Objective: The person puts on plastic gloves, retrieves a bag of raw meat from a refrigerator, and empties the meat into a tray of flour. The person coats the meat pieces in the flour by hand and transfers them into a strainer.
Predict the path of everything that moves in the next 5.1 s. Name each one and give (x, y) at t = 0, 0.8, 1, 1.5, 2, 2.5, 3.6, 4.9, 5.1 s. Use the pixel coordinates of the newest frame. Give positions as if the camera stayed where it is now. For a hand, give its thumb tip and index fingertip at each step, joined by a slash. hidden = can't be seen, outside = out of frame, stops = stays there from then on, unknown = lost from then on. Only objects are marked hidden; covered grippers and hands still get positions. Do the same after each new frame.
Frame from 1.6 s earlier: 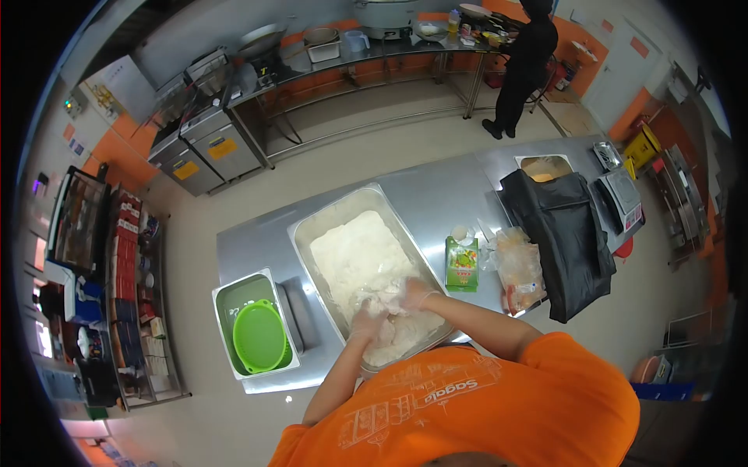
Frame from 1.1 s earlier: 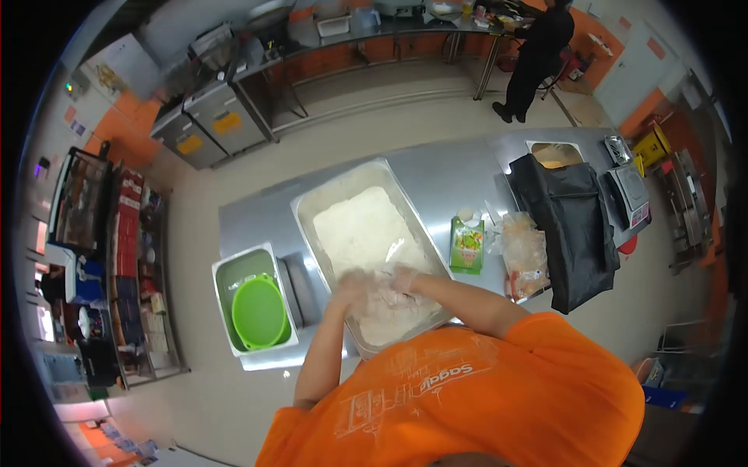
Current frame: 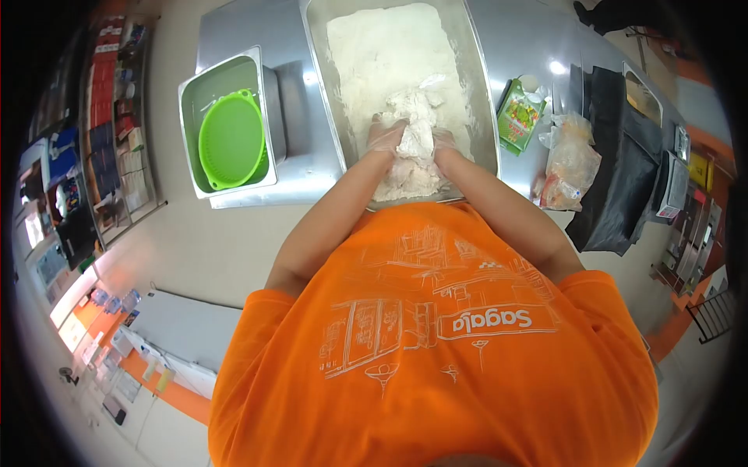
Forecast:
bunch of flour-coated meat pieces: (415, 135) (420, 130) (417, 122) (418, 132) (423, 130) (405, 144) (413, 128) (410, 93) (433, 82)
left hand: (409, 118)/(380, 113) (410, 122)/(362, 121) (413, 123)/(372, 123) (423, 85)/(404, 62) (430, 100)/(416, 86) (421, 109)/(414, 113) (406, 111)/(389, 106) (407, 82)/(397, 73) (421, 85)/(411, 78)
right hand: (411, 130)/(417, 131) (437, 133)/(428, 142) (426, 132)/(419, 139) (431, 138)/(448, 143) (443, 157)/(445, 158) (435, 124)/(435, 132) (444, 99)/(450, 98) (439, 88)/(444, 86) (436, 86)/(449, 89)

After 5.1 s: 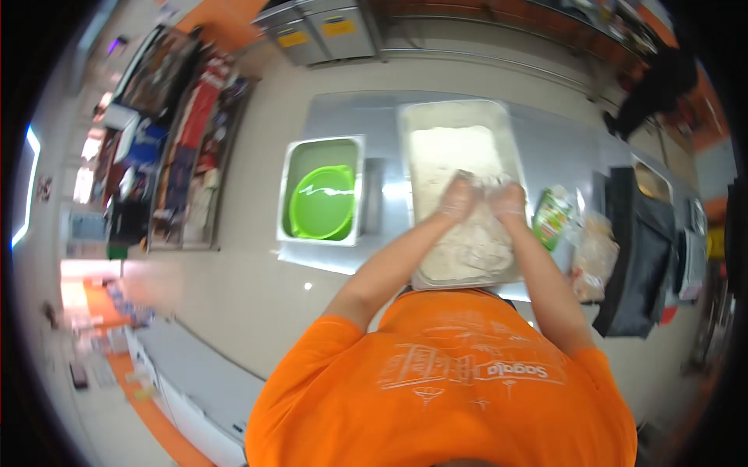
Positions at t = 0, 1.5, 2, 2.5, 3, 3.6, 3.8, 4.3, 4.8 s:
bunch of flour-coated meat pieces: (485, 189) (327, 207) (327, 207) (327, 207) (327, 207) hidden hidden hidden hidden
handful of flour-coated meat: hidden hidden hidden hidden (466, 198) (340, 172) (307, 193) (311, 202) (315, 211)
handful of flour-coated meat: hidden hidden hidden hidden (489, 202) (384, 164) (343, 180) (332, 190) (321, 199)
left hand: (477, 188)/(470, 182) (438, 208)/(440, 197) (453, 219)/(452, 214) (452, 226)/(451, 216) (466, 201)/(459, 195) (337, 183)/(336, 179) (304, 200)/(300, 197) (332, 194)/(329, 187) (452, 241)/(441, 226)
right hand: (487, 189)/(496, 192) (492, 226)/(493, 213) (497, 238)/(502, 233) (505, 259)/(505, 254) (477, 203)/(491, 203) (370, 158)/(381, 160) (335, 181)/(342, 178) (397, 177)/(401, 173) (477, 232)/(486, 229)

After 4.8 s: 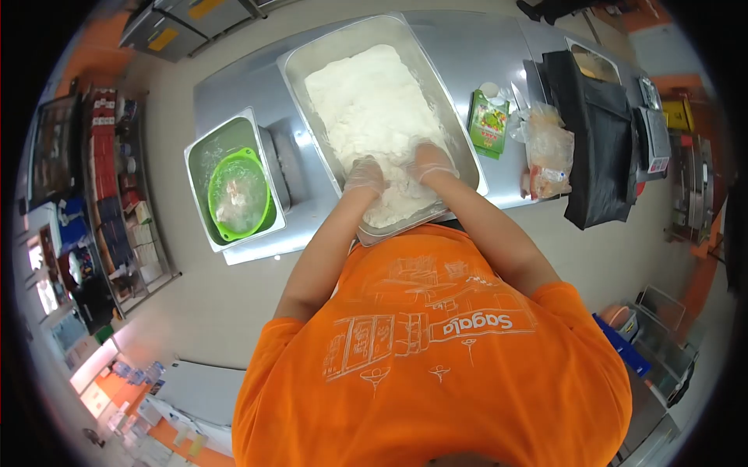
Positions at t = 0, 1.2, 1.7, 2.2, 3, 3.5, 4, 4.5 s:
handful of flour-coated meat: hidden (374, 167) (369, 130) (228, 205) (237, 204) stops
handful of flour-coated meat: hidden (423, 166) (392, 129) (238, 189) (251, 190) stops
clump of flour-coated meat pieces: hidden hidden hidden hidden hidden (403, 185) (403, 182) (402, 152)
left hand: (386, 179)/(369, 167) (365, 159)/(361, 158) (353, 140)/(350, 137) (222, 221)/(219, 214) (394, 199)/(382, 184) (381, 184)/(374, 170) (370, 187)/(368, 181) (382, 152)/(376, 151)
right hand: (411, 160)/(420, 153) (428, 160)/(431, 155) (381, 130)/(401, 120) (224, 179)/(237, 173) (417, 186)/(423, 183) (444, 191)/(449, 182) (443, 177)/(446, 174) (423, 144)/(435, 142)

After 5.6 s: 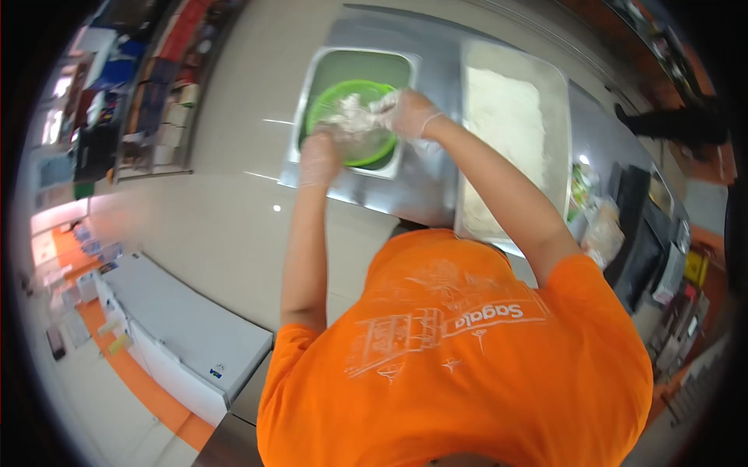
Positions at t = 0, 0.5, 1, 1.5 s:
small flour-coated meat piece: hidden hidden (478, 208) (510, 199)
left hand: (335, 142)/(331, 135) (487, 206)/(490, 203) (486, 190)/(490, 186) (480, 194)/(479, 192)
right hand: (375, 117)/(380, 111) (480, 204)/(485, 204) (473, 213)/(470, 205) (511, 194)/(503, 189)

